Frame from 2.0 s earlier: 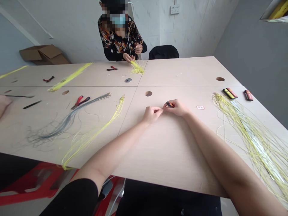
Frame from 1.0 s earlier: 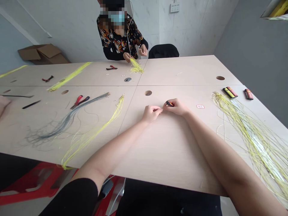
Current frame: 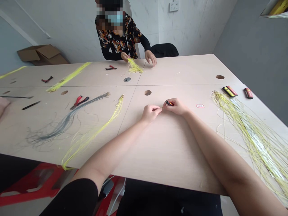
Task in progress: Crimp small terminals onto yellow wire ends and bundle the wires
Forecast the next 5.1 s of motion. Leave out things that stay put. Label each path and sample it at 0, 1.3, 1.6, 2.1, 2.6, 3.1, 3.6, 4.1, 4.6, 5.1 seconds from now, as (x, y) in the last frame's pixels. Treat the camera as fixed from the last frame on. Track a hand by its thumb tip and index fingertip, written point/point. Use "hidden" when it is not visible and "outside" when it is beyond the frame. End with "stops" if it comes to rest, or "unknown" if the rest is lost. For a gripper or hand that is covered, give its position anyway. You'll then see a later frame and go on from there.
black and orange lighter: (170, 103) (169, 103) (173, 100) (169, 102) (163, 108) (162, 108) (161, 108) (161, 108) (163, 107) (170, 100)
left hand: (162, 109)/(159, 114) (162, 108)/(159, 114) (161, 107)/(160, 113) (157, 103)/(158, 109) stops
right hand: (164, 107)/(165, 110) (165, 107)/(166, 109) (167, 103)/(167, 106) (170, 92)/(167, 105) (159, 102)/(163, 111) (158, 105)/(163, 111) (158, 105)/(163, 110) (157, 105)/(163, 110) (158, 103)/(164, 110) (159, 101)/(161, 103)

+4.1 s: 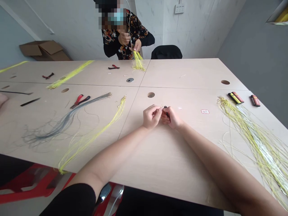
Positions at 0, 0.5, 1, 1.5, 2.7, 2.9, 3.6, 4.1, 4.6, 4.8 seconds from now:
black and orange lighter: (166, 112) (168, 111) (176, 105) (174, 106) (174, 105) (178, 103) (174, 106) stops
right hand: (162, 109)/(167, 115) (163, 107)/(169, 114) (165, 105)/(165, 106) (163, 106)/(164, 109) (164, 104)/(166, 108) (167, 102)/(169, 105) (163, 106)/(164, 107) (163, 105)/(163, 108) (163, 106)/(164, 107) (164, 106)/(165, 106)

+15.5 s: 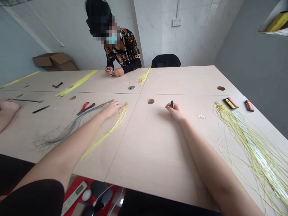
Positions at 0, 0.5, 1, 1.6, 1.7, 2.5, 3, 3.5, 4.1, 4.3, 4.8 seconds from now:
black and orange lighter: (172, 104) (173, 105) (181, 102) (176, 113) (175, 114) (172, 115) (173, 113) (173, 113) (176, 112) (177, 111) (179, 110)
thin yellow wire piece: hidden hidden (162, 112) (163, 116) (163, 116) (162, 119) (166, 116) (166, 117) (167, 117) (168, 117) hidden
left hand: (120, 109)/(120, 110) (111, 100)/(113, 102) (162, 110)/(159, 111) (163, 114)/(161, 116) (163, 115)/(161, 117) (157, 111)/(159, 110) (166, 116)/(162, 112) (166, 118)/(165, 116) (164, 120)/(167, 121) (164, 121)/(168, 123) (165, 122)/(167, 122)
right hand: (167, 108)/(166, 108) (167, 109)/(166, 109) (173, 107)/(174, 106) (166, 117)/(163, 116) (166, 118)/(164, 117) (167, 118)/(166, 120) (167, 117)/(170, 118) (168, 117)/(170, 118) (169, 116)/(171, 117) (170, 114)/(172, 116) (170, 114)/(173, 115)

